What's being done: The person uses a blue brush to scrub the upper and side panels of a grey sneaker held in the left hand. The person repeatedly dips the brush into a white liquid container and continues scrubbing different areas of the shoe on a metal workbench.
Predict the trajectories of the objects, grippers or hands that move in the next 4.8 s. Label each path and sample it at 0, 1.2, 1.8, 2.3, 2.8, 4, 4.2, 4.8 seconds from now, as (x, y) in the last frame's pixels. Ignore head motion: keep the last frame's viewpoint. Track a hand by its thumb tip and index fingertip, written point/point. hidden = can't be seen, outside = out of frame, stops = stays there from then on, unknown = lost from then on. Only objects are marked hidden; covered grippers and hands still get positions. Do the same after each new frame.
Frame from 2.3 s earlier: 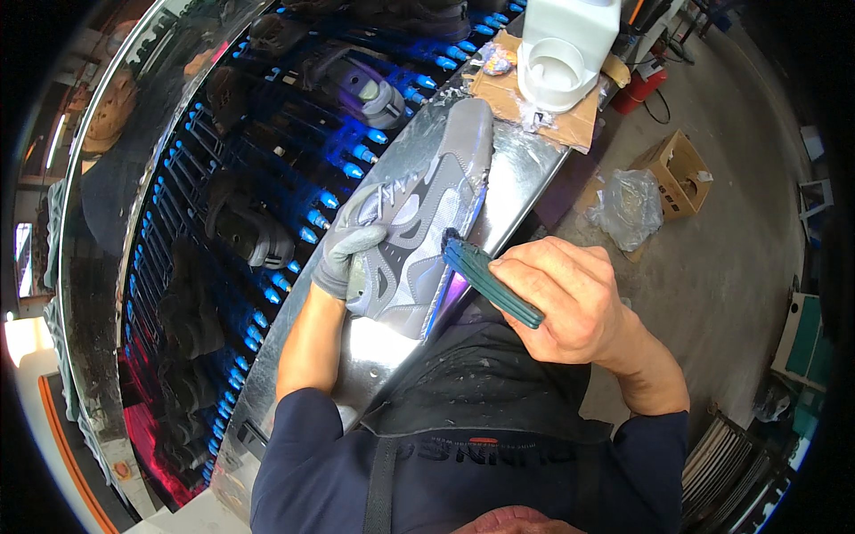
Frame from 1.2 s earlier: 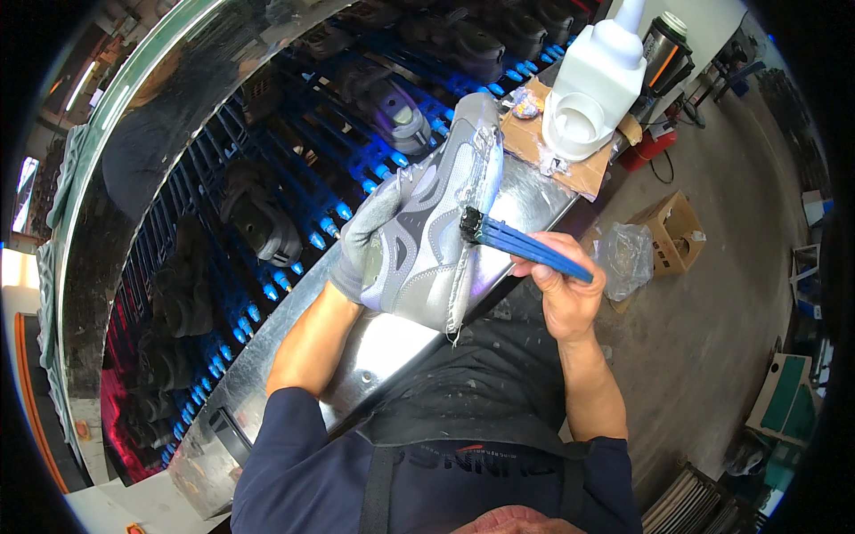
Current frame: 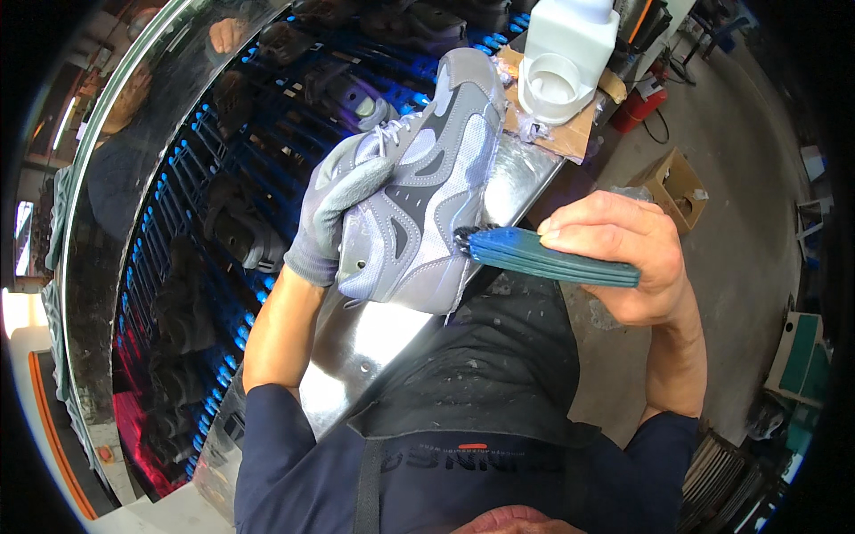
blue-green glue brush: (545, 256) (598, 244) (591, 218) (604, 214) (514, 125) (481, 169) (489, 163) (482, 158)
grey sneaker: (425, 187) (450, 124) (464, 102) (445, 100) (404, 218) (235, 192) (239, 178) hidden
left hand: (379, 159)/(400, 129) (372, 69)/(441, 55) (393, 39)/(471, 39) (365, 63)/(420, 53) (321, 196)/(393, 176) (245, 162)/(240, 156) (250, 152)/(237, 138) (340, 233)/(297, 192)
right hand: (563, 271)/(557, 237) (612, 248)/(622, 213) (619, 222)/(616, 211) (628, 221)/(626, 194) (521, 151)/(521, 134) (500, 168)/(489, 173) (502, 165)/(491, 168) (498, 157)/(488, 160)

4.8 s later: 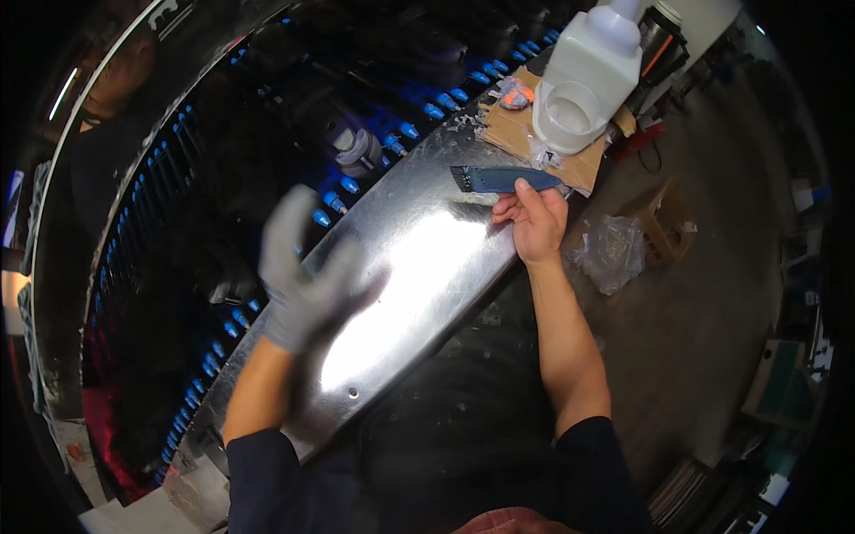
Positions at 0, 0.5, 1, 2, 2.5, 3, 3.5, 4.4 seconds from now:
blue-green glue brush: (504, 179) (512, 177) (518, 174) (520, 171) (519, 171) (517, 165) (516, 168) (534, 157)
left hand: (349, 245)/(305, 192) (419, 301)/(405, 258) (421, 302)/(410, 258) (420, 297)/(414, 253) (424, 295)/(416, 253) (429, 291)/(417, 248) (433, 288)/(421, 247) (435, 287)/(423, 244)
right hand: (521, 180)/(509, 181) (528, 180)/(515, 184) (532, 178)/(522, 182) (534, 176)/(523, 179) (530, 176)/(522, 180) (518, 179)/(523, 160) (516, 179)/(521, 161) (541, 170)/(536, 163)

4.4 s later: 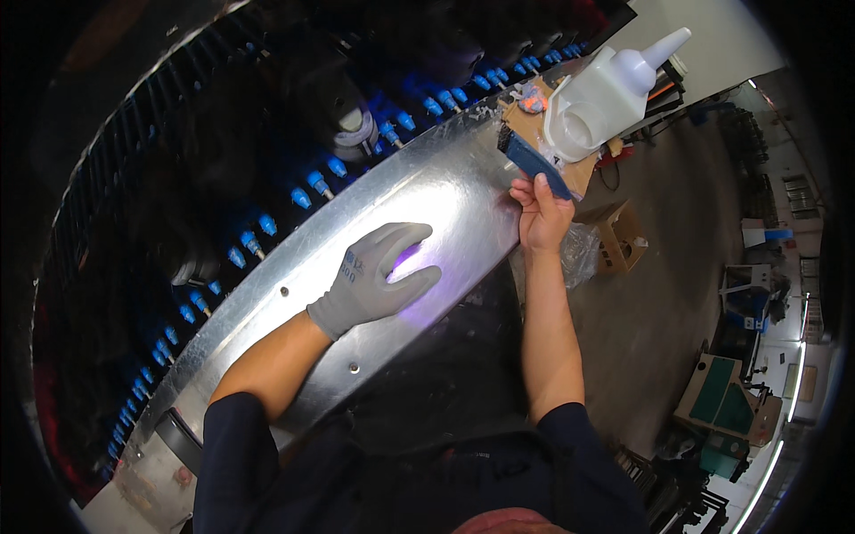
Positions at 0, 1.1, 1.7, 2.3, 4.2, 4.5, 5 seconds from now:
blue-green glue brush: (534, 163) (527, 169) (520, 157) (527, 153) (492, 253) (508, 205) (500, 202)
grey sneaker: (438, 48) (438, 48) (405, 54) (409, 243) (395, 238) stops
left hand: (435, 277)/(426, 232) (453, 100)/(400, 69) (416, 29)/(412, 28) (385, 318)/(355, 227) (402, 172)/(402, 162) (412, 178)/(413, 166) (408, 169)/(407, 158)
right hand: (540, 176)/(534, 168) (532, 173)/(522, 175) (515, 172)/(522, 151) (525, 160)/(521, 147) (500, 273)/(498, 246) (518, 215)/(506, 196) (506, 212)/(499, 194)

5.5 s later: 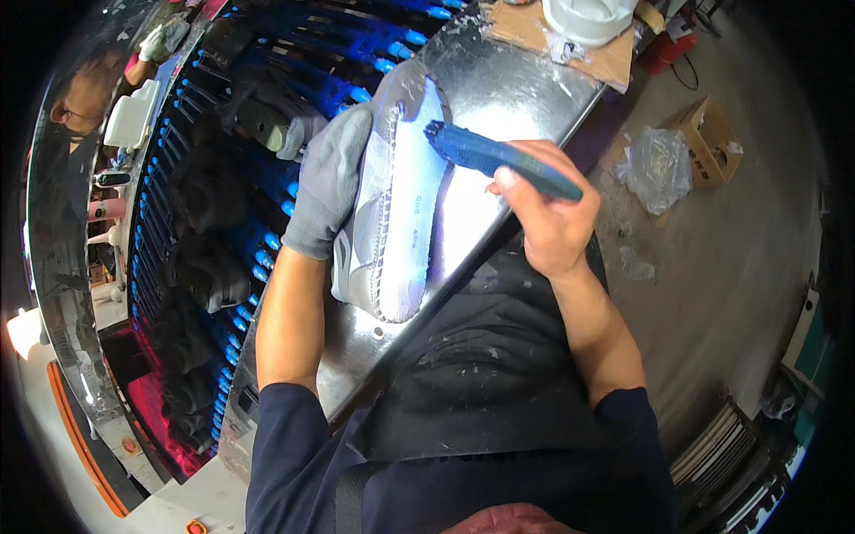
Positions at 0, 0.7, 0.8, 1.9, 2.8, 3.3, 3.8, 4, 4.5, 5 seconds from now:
blue-green glue brush: (502, 159) (480, 93) (468, 86) (524, 125) (531, 118) (529, 61) (544, 60) (553, 54) (602, 52) (637, 2)
grey sneaker: (391, 194) (399, 183) (400, 182) (399, 182) (400, 184) (407, 178) (398, 96) (357, 43) (370, 111) (386, 69)
left hand: (366, 123)/(376, 107) (375, 115)/(387, 106) (376, 114)/(387, 104) (378, 112)/(390, 103) (379, 108)/(396, 102) (441, 168)/(419, 102) (428, 142)/(371, 46) (427, 113)/(350, 33) (441, 175)/(390, 51) (440, 161)/(378, 29)
right hand: (500, 174)/(498, 145) (497, 112)/(476, 76) (492, 105)/(465, 69) (528, 140)/(524, 108) (563, 110)/(538, 105) (550, 57)/(529, 54) (553, 59)/(536, 53) (568, 56)/(552, 46) (611, 61)/(602, 50) outside/(639, 4)

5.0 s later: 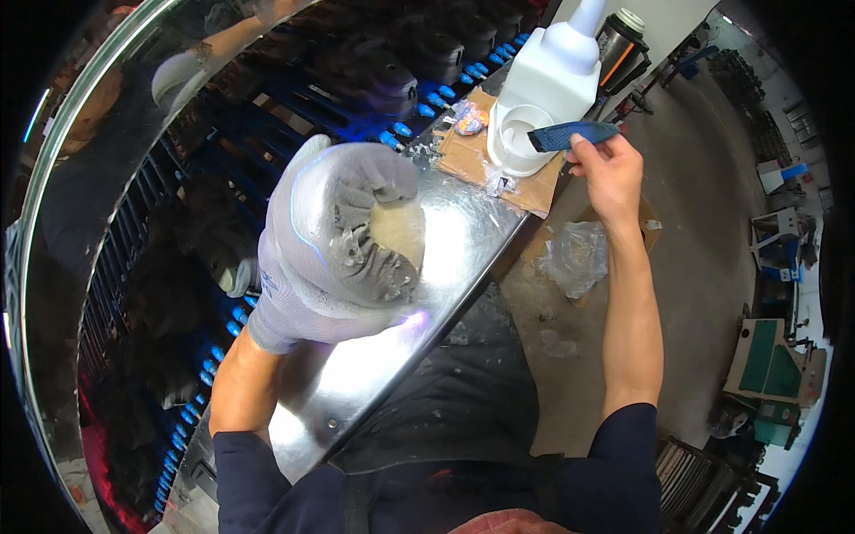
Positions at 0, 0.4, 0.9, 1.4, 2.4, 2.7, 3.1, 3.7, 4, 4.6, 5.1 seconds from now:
blue-green glue brush: (573, 135) (539, 127) (560, 127) (544, 171) (443, 311) (451, 295) (464, 266) (465, 230) (456, 281) (470, 216) (468, 244)
grey sneaker: (350, 230) (359, 276) (364, 297) (355, 296) hidden hidden hidden hidden hidden (349, 313) (343, 308)
left hand: (390, 315)/(346, 184) (377, 288)/(358, 196) (362, 337)/(332, 293) (320, 326)/(304, 282) unknown
right hand: (574, 134)/(575, 136) (539, 130)/(553, 129) (568, 123)/(572, 132) (562, 172)/(552, 173) (447, 322)/(453, 300) (456, 306)/(463, 287) (471, 278)/(476, 259) (478, 241)/(469, 233) (466, 292)/(463, 283) (480, 220)/(475, 216) (478, 253)/(473, 238)

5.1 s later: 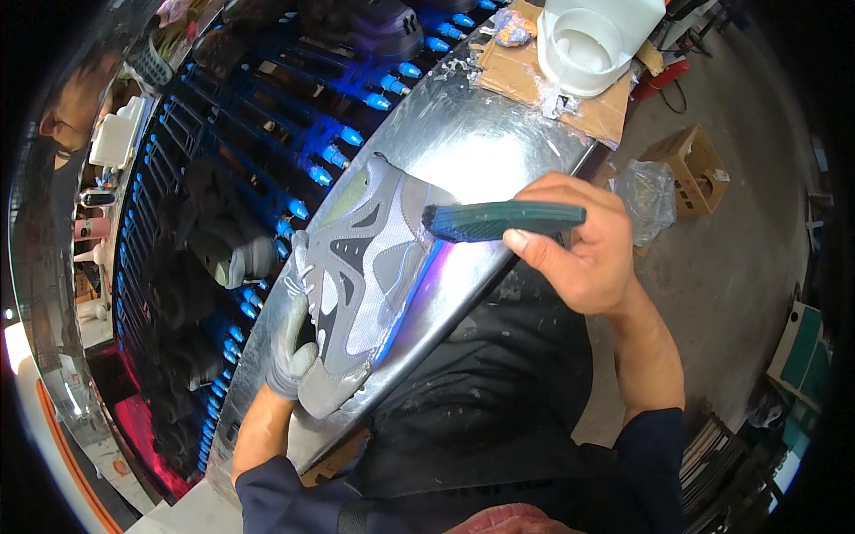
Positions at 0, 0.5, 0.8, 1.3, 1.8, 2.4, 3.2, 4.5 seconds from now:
blue-green glue brush: (504, 219) (479, 271) (511, 262) (517, 254) (504, 292) (555, 228) (587, 229) (672, 348)
grey sneaker: (367, 274) (367, 268) (395, 229) (405, 228) (410, 224) (426, 234) (436, 227) (507, 191)
left hand: (317, 342)/(306, 291) (333, 328)/(319, 273) (403, 305)/(383, 231) (379, 283)/(367, 233) (377, 273)/(359, 220) (432, 280)/(406, 226) (432, 285)/(438, 216) (482, 245)/(524, 111)
right hand: (517, 232)/(511, 211) (500, 280)/(487, 267) (534, 279)/(517, 263) (527, 272)/(523, 253) (517, 309)/(511, 281) (584, 248)/(569, 224) (607, 245)/(592, 233) (662, 357)/(699, 341)

